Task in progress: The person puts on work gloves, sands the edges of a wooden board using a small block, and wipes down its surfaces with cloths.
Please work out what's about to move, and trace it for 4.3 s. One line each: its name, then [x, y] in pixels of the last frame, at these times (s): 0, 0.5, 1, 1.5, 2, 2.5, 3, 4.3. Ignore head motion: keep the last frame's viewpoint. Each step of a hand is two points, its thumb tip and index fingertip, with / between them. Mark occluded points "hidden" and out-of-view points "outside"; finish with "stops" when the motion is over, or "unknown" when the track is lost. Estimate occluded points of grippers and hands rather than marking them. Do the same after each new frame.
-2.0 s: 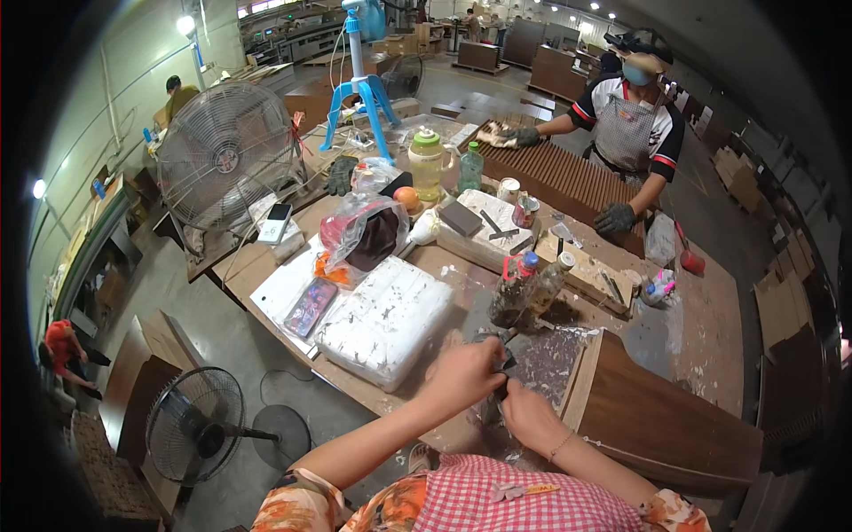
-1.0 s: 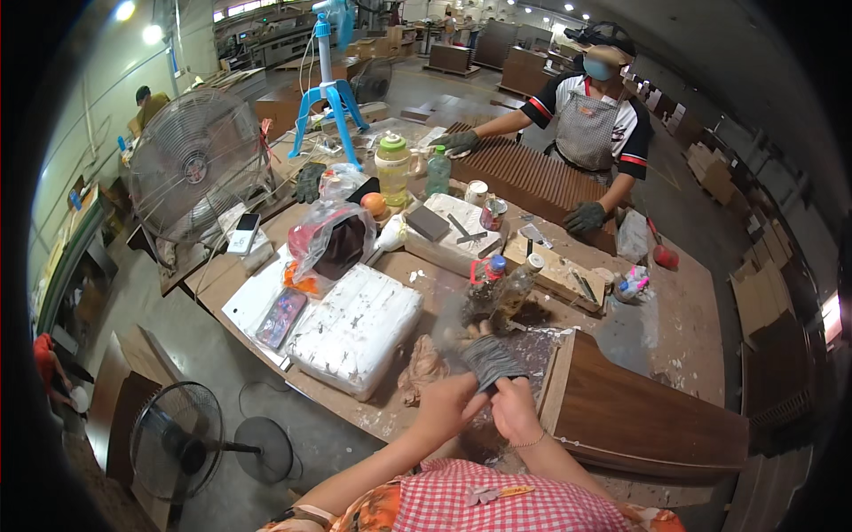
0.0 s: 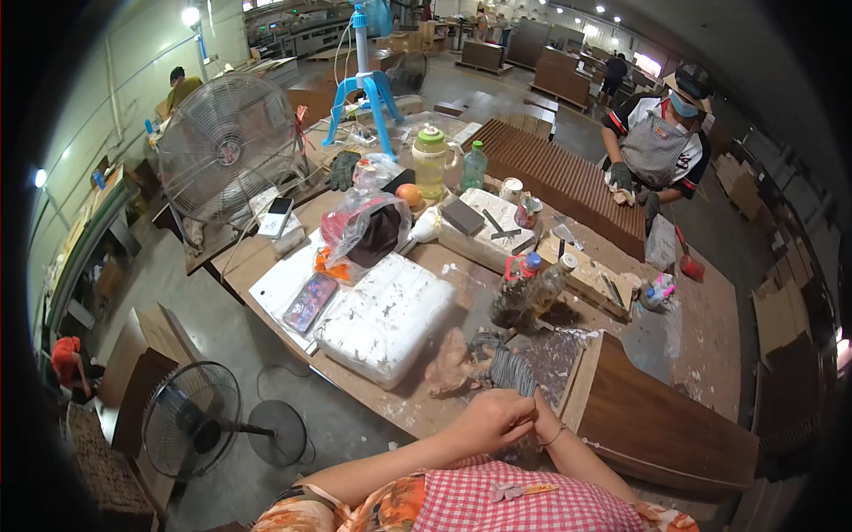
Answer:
left hand: [531, 422]/[524, 416] [523, 408]/[516, 393] [523, 404]/[508, 400] [537, 422]/[522, 418] [486, 381]/[487, 369] [451, 350]/[460, 347] [484, 350]/[472, 339] [513, 393]/[521, 382]
right hand: [532, 376]/[504, 392] [532, 359]/[515, 339] [534, 357]/[524, 348] [546, 354]/[525, 327] [542, 362]/[520, 338] [516, 388]/[497, 378] [547, 375]/[519, 358] [483, 397]/[479, 389]

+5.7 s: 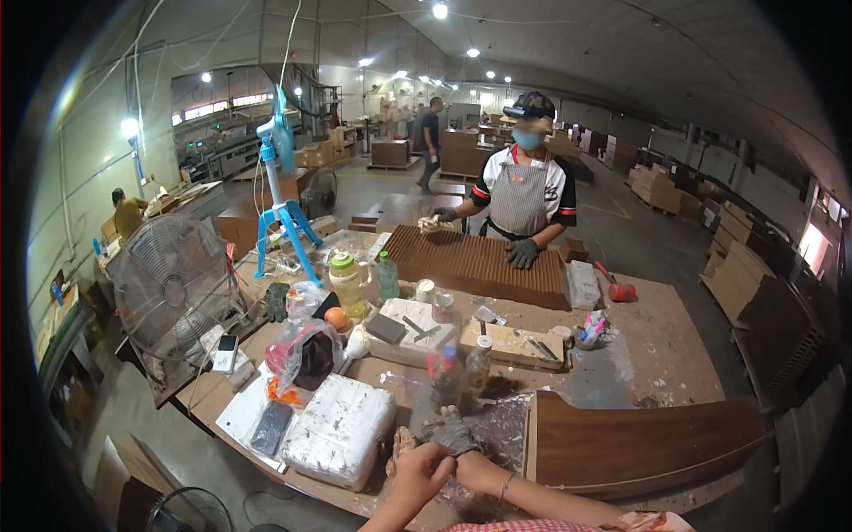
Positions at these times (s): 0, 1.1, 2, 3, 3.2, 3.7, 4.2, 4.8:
left hand: [451, 457]/[446, 451] [460, 463]/[450, 451] [469, 469]/[457, 458] [468, 474]/[464, 467] [476, 474]/[466, 468] [463, 474]/[459, 471] [464, 471]/[468, 457] [476, 464]/[465, 437]
right hand: [451, 466]/[445, 459] [453, 414]/[461, 391] [459, 415]/[459, 404] [489, 391]/[458, 390] [503, 387]/[471, 375] [495, 399]/[469, 388] [467, 421]/[449, 409] [451, 419]/[450, 391]

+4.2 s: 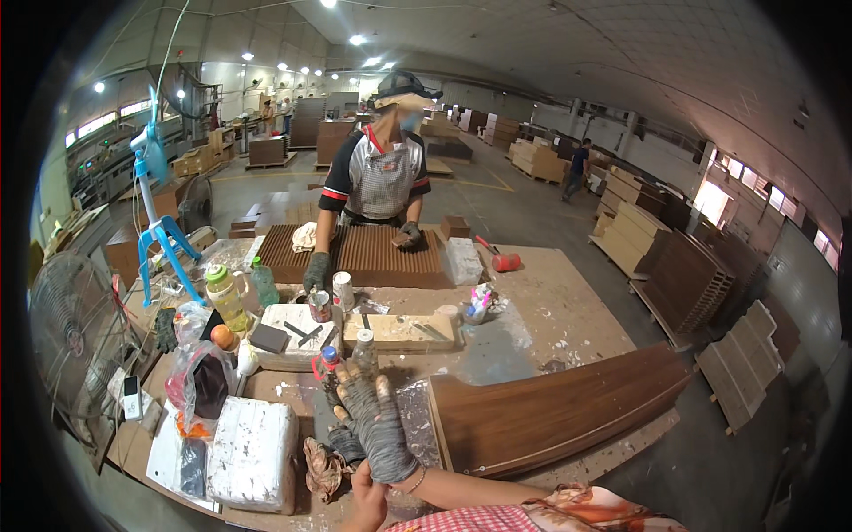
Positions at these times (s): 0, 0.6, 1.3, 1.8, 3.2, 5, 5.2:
left hand: [380, 473]/[380, 459] [390, 464]/[370, 440] [398, 481]/[386, 480] [418, 498]/[424, 493] [341, 427]/[340, 422] [368, 480]/[370, 471] [391, 470]/[394, 454]
right hand: [368, 422]/[347, 412] [350, 424]/[341, 396] [343, 416]/[351, 389] [406, 397]/[394, 403] [459, 457]/[461, 434] [385, 505]/[388, 496] [407, 511]/[409, 502]

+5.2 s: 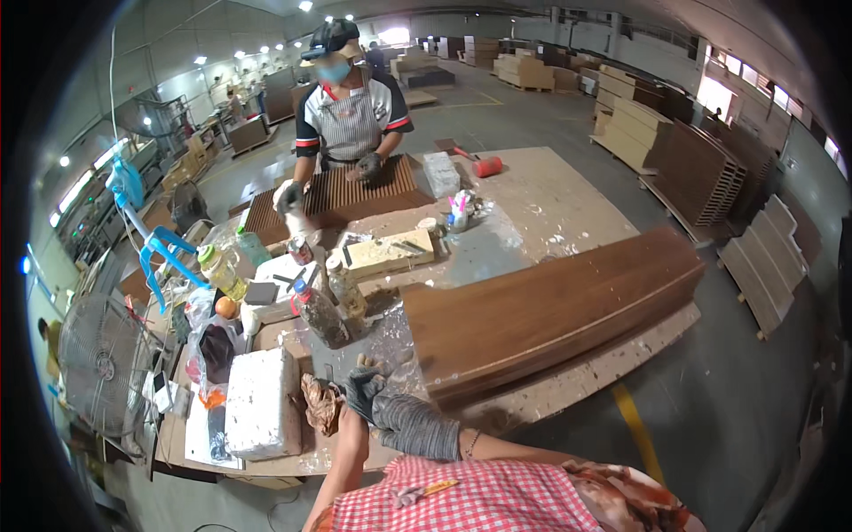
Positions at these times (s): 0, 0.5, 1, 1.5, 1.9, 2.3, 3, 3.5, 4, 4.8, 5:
left hand: [364, 390]/[368, 375] [415, 391]/[410, 367] [397, 398]/[392, 378] [409, 336]/[405, 319] [408, 330]/[405, 323] [376, 353]/[375, 346] [410, 397]/[413, 393] [390, 368]/[349, 349] [333, 369]/[326, 345] [402, 403]/[375, 398] [414, 407]/[387, 404]
right hand: [379, 432]/[382, 422] [436, 406]/[433, 394] [422, 431]/[406, 406] [426, 390]/[429, 373] [422, 395]/[423, 384] [416, 398]/[417, 389] [413, 404]/[411, 392] [399, 415]/[397, 404] [394, 453]/[397, 441] [400, 432]/[386, 428] [394, 424]/[386, 417]

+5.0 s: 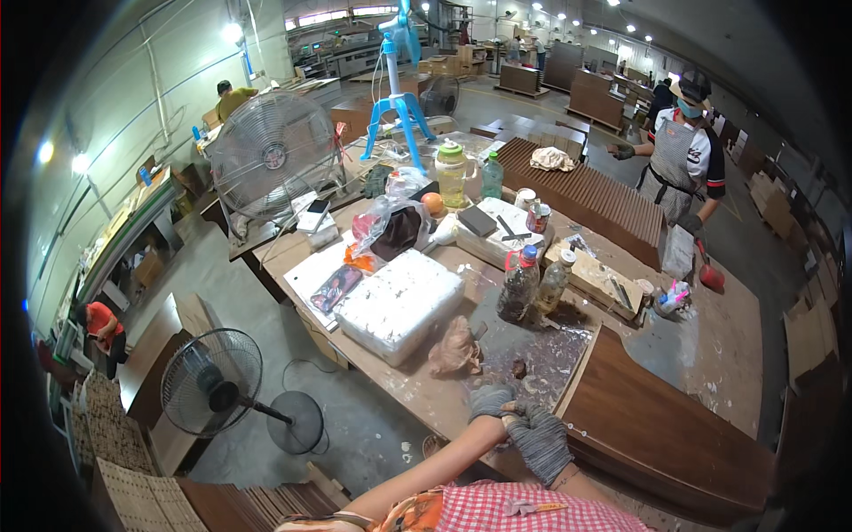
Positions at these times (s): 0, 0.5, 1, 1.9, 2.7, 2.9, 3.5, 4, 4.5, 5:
left hand: [517, 415]/[498, 392] [487, 422]/[468, 403] [508, 398]/[496, 380] [496, 324]/[498, 342] [420, 338]/[429, 303] [424, 335]/[431, 302] stops
right hand: [507, 421]/[505, 410] [465, 425]/[469, 410] [460, 388]/[469, 378] [486, 398]/[489, 387] [692, 418]/[713, 421] [694, 420]/[714, 422] [691, 417]/[710, 418] [691, 419]/[709, 420] [692, 419]/[708, 422] [645, 329]/[654, 331]

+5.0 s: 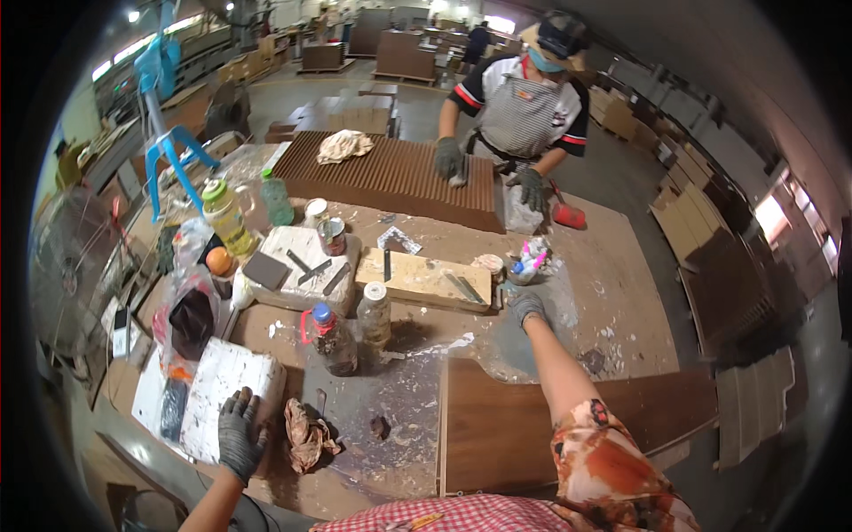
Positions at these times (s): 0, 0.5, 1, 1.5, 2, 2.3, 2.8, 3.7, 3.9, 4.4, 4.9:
small sanding block: hidden [516, 296] [579, 341] [608, 387] [617, 393] [620, 403] [535, 419] [483, 412] [397, 448] [307, 467] [333, 475]
small dark brown wad: [379, 427] [379, 427] [379, 427] [379, 427] [379, 427] [379, 427] [379, 427] [379, 427] [376, 424] [368, 415] [358, 405]
left hand: [263, 432]/[252, 400] [263, 435]/[252, 403] [259, 428]/[248, 397] [254, 421]/[244, 391] [255, 419]/[245, 390] [254, 419]/[244, 390] [258, 417]/[248, 389] [318, 444]/[314, 427] [394, 468]/[385, 438] [312, 471]/[313, 459] [336, 477]/[333, 464]
right hand: [503, 302]/[514, 297] [511, 284]/[508, 287] [586, 363]/[567, 353] [607, 406]/[621, 389] [603, 413]/[627, 392] [609, 418]/[633, 400] [542, 424]/[529, 416] [497, 429]/[485, 410] [419, 457]/[401, 436] [368, 413]/[367, 402] [368, 408]/[352, 396]

